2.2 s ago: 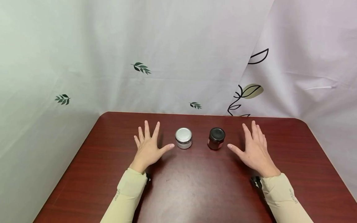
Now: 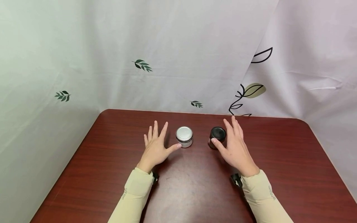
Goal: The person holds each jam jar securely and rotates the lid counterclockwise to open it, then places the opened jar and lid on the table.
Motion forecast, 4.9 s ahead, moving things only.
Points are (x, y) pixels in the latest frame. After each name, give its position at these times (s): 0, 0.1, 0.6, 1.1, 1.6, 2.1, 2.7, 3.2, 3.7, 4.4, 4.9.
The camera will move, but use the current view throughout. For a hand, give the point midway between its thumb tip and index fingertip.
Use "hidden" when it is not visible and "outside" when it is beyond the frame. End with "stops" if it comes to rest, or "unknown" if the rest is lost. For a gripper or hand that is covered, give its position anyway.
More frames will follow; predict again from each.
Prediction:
left hand: (171, 134) (171, 134) (173, 135) (174, 136) (175, 136) (177, 136) stops

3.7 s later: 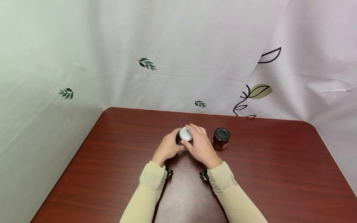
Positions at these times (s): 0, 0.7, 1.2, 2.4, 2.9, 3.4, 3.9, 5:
left hand: (182, 138) (181, 138) (182, 138) (183, 134) (185, 133) stops
right hand: (182, 134) (183, 135) (183, 135) (185, 130) (186, 129) stops

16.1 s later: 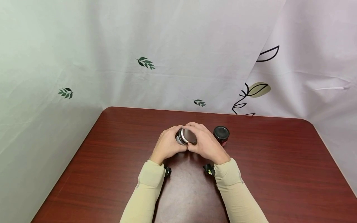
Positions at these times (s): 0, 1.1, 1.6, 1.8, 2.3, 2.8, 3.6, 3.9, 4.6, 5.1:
silver jar lid: (189, 136) (189, 134) (191, 133) (191, 133) (191, 133) stops
left hand: (184, 137) (182, 137) (183, 138) (182, 137) (182, 137) (181, 137) (179, 136) (178, 136) (177, 134) (175, 133)
right hand: (184, 137) (184, 135) (185, 133) (185, 133) (186, 133) (186, 131) stops

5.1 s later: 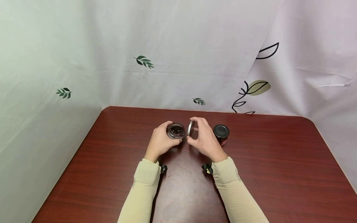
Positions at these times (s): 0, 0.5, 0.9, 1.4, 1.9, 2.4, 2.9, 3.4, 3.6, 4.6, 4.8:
silver jar lid: (192, 129) (191, 130) (191, 131) (190, 133) (189, 134) (189, 135) (188, 136) stops
right hand: (187, 129) (187, 130) (187, 131) (187, 132) (186, 134) (185, 135) (185, 136) (186, 136) stops

